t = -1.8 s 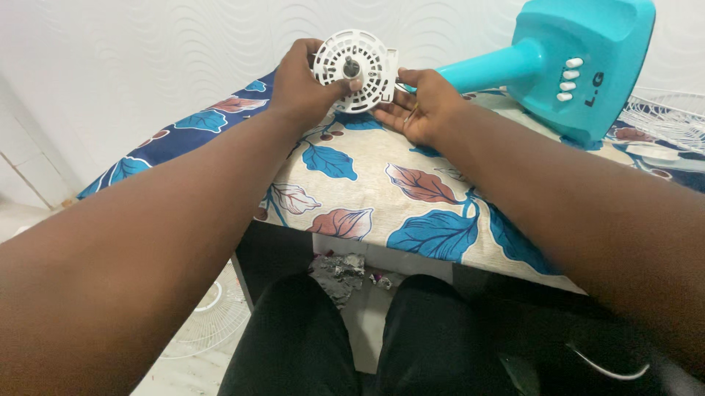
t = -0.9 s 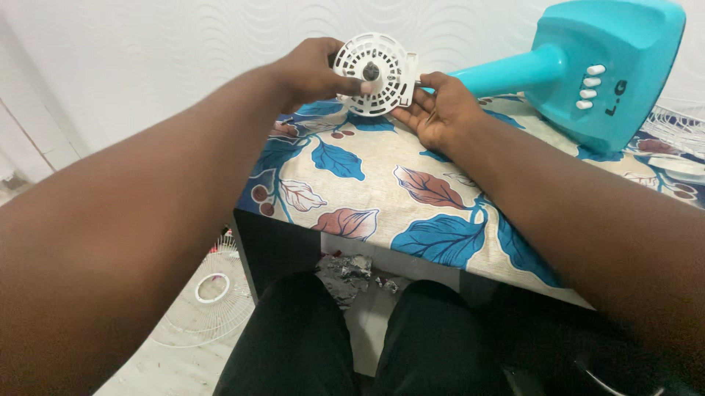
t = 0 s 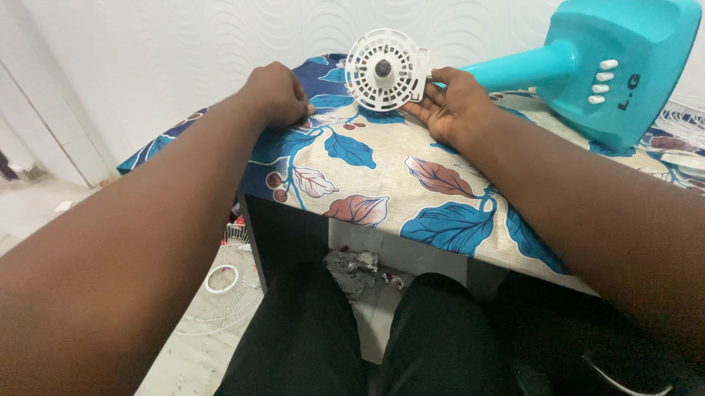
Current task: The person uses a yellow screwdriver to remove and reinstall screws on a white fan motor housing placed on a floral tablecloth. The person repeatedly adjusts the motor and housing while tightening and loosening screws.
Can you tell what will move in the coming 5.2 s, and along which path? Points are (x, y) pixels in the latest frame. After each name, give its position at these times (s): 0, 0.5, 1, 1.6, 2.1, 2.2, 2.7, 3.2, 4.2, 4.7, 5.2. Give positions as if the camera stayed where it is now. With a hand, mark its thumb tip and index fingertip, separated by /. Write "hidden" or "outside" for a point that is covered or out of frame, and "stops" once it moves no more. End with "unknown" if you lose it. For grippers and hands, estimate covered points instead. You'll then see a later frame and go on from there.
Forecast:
white fan motor housing: (386, 70) (382, 70) (380, 76) (379, 77) (378, 77) (379, 78) (379, 73) (378, 72) (367, 69) stops
yellow screwdriver: hidden hidden (466, 81) (466, 81) (466, 81) (466, 81) (466, 81) (466, 81) (409, 57) (405, 62) (394, 65)
left hand: (310, 114)/(298, 108) (314, 80)/(307, 76) (357, 75)/(341, 55) (362, 81)/(344, 73) (356, 77)/(354, 81) (356, 76)/(356, 81) (358, 77)/(341, 72) (370, 97)/(364, 48) (362, 85)/(349, 64) (360, 84)/(353, 70) (362, 86)/(354, 71)
right hand: (440, 72)/(426, 76) (436, 73)/(423, 77) (431, 78)/(418, 81) (429, 79)/(419, 82) (431, 79)/(418, 82) (430, 79)/(418, 82) (432, 76)/(419, 78) (429, 72)/(415, 72) (398, 48)/(398, 62) (388, 68)/(398, 58) (382, 71)/(387, 59)

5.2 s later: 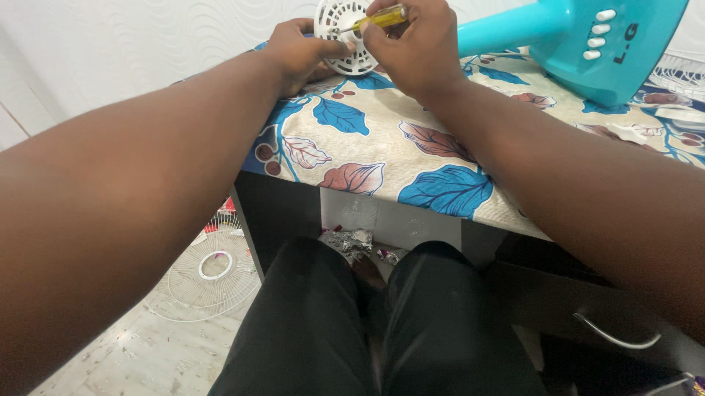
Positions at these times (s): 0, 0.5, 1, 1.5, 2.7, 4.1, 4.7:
right hand: (368, 28)/(373, 14) (364, 28)/(369, 18) (356, 17)/(379, 14) (368, 13)/(375, 9) (362, 26)/(369, 13) (357, 17)/(364, 11) (365, 11)/(371, 2)

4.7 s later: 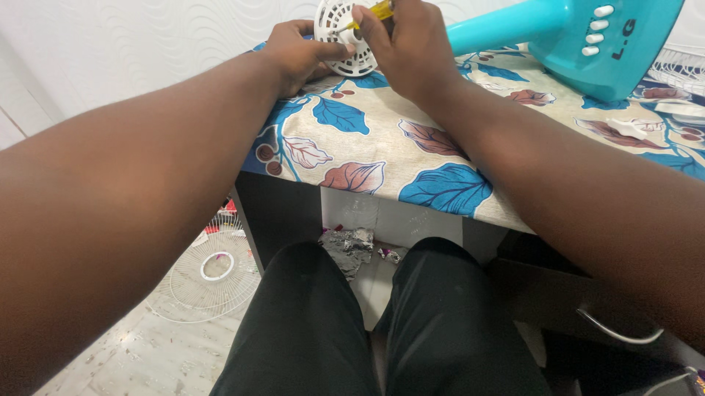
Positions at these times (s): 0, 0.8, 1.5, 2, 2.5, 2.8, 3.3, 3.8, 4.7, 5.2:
yellow screwdriver: (376, 13) (378, 15) (376, 20) (381, 28) (378, 15) (381, 20) (376, 14) stops
right hand: (362, 14)/(368, 4) (363, 18)/(370, 3) (361, 19)/(367, 12) (358, 15)/(387, 31) (362, 20)/(370, 12) (350, 14)/(378, 24) (359, 17)/(372, 9) (372, 16)/(381, 8) (350, 27)/(369, 18) (364, 18)/(376, 12)

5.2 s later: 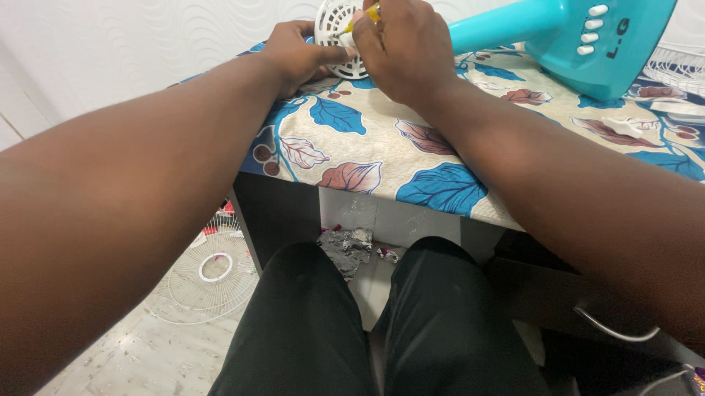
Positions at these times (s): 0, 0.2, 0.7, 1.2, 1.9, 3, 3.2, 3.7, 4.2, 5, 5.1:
yellow screwdriver: (370, 15) (372, 11) (375, 15) (368, 17) (371, 18) (372, 17) (369, 23) (368, 21) (364, 27) (366, 30) (367, 32)
right hand: (360, 17)/(372, 12) (359, 15)/(366, 9) (359, 10)/(371, 9) (347, 21)/(355, 16) (351, 27)/(362, 12) (358, 25)/(366, 12) (360, 31)/(367, 20) (350, 25)/(366, 19) (355, 41)/(360, 24) (352, 38)/(366, 30) (352, 38)/(367, 29)

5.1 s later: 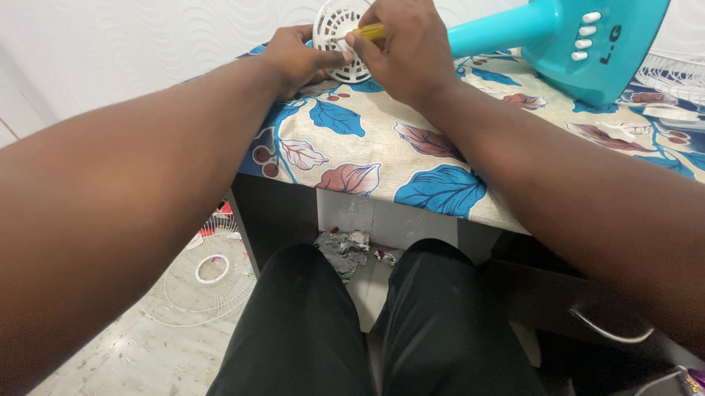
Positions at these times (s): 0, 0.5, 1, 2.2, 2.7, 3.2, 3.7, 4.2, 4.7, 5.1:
white fan motor housing: (343, 41) (347, 43) (346, 44) (353, 44) (359, 54) (356, 44) (354, 44) (353, 45) (355, 42) (354, 39)
yellow screwdriver: (369, 33) (380, 31) (380, 35) hidden (405, 16) (415, 16) (408, 21) (398, 16) (389, 11) (388, 7)
left hand: (347, 59)/(340, 44) (346, 68)/(319, 41) (294, 55)/(287, 40) (328, 4)/(324, 5) (364, 8)/(360, 9) (345, 15)/(326, 5) (336, 14)/(323, 12) (335, 15)/(320, 17) (332, 14)/(335, 15) (334, 10)/(332, 21)
right hand: (354, 39)/(369, 31) (356, 37)/(369, 29) (358, 38)/(370, 32) (392, 3)/(405, 17) (370, 13)/(383, 10) (381, 21)/(391, 17) (375, 30)/(384, 26) (365, 22)/(376, 28) (362, 19)/(375, 20) (361, 19)/(369, 21)

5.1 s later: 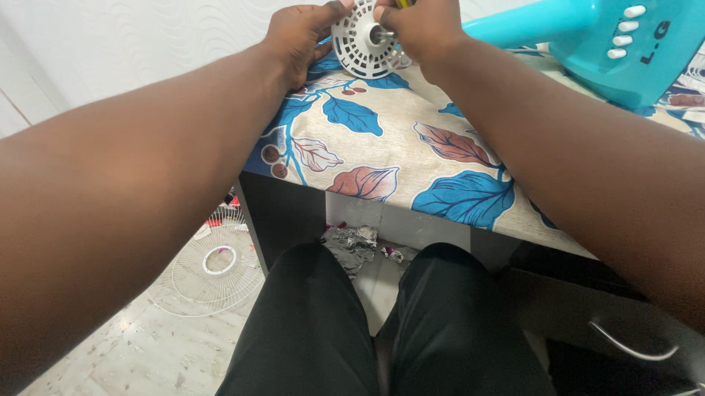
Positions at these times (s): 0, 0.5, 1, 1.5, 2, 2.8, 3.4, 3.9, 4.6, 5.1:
yellow screwdriver: (403, 3) (401, 4) (399, 5) (411, 3) (417, 3) (420, 1) (421, 7) (424, 7) (418, 8) (398, 1)
left hand: (347, 7)/(345, 18) (350, 8)/(343, 23) (356, 18)/(340, 29) stops
right hand: (374, 16)/(383, 18) (394, 1)/(403, 16) outside/(418, 5) (403, 10)/outside outside outside (395, 0)/outside (399, 4)/outside (395, 0)/outside (395, 9)/(400, 5)

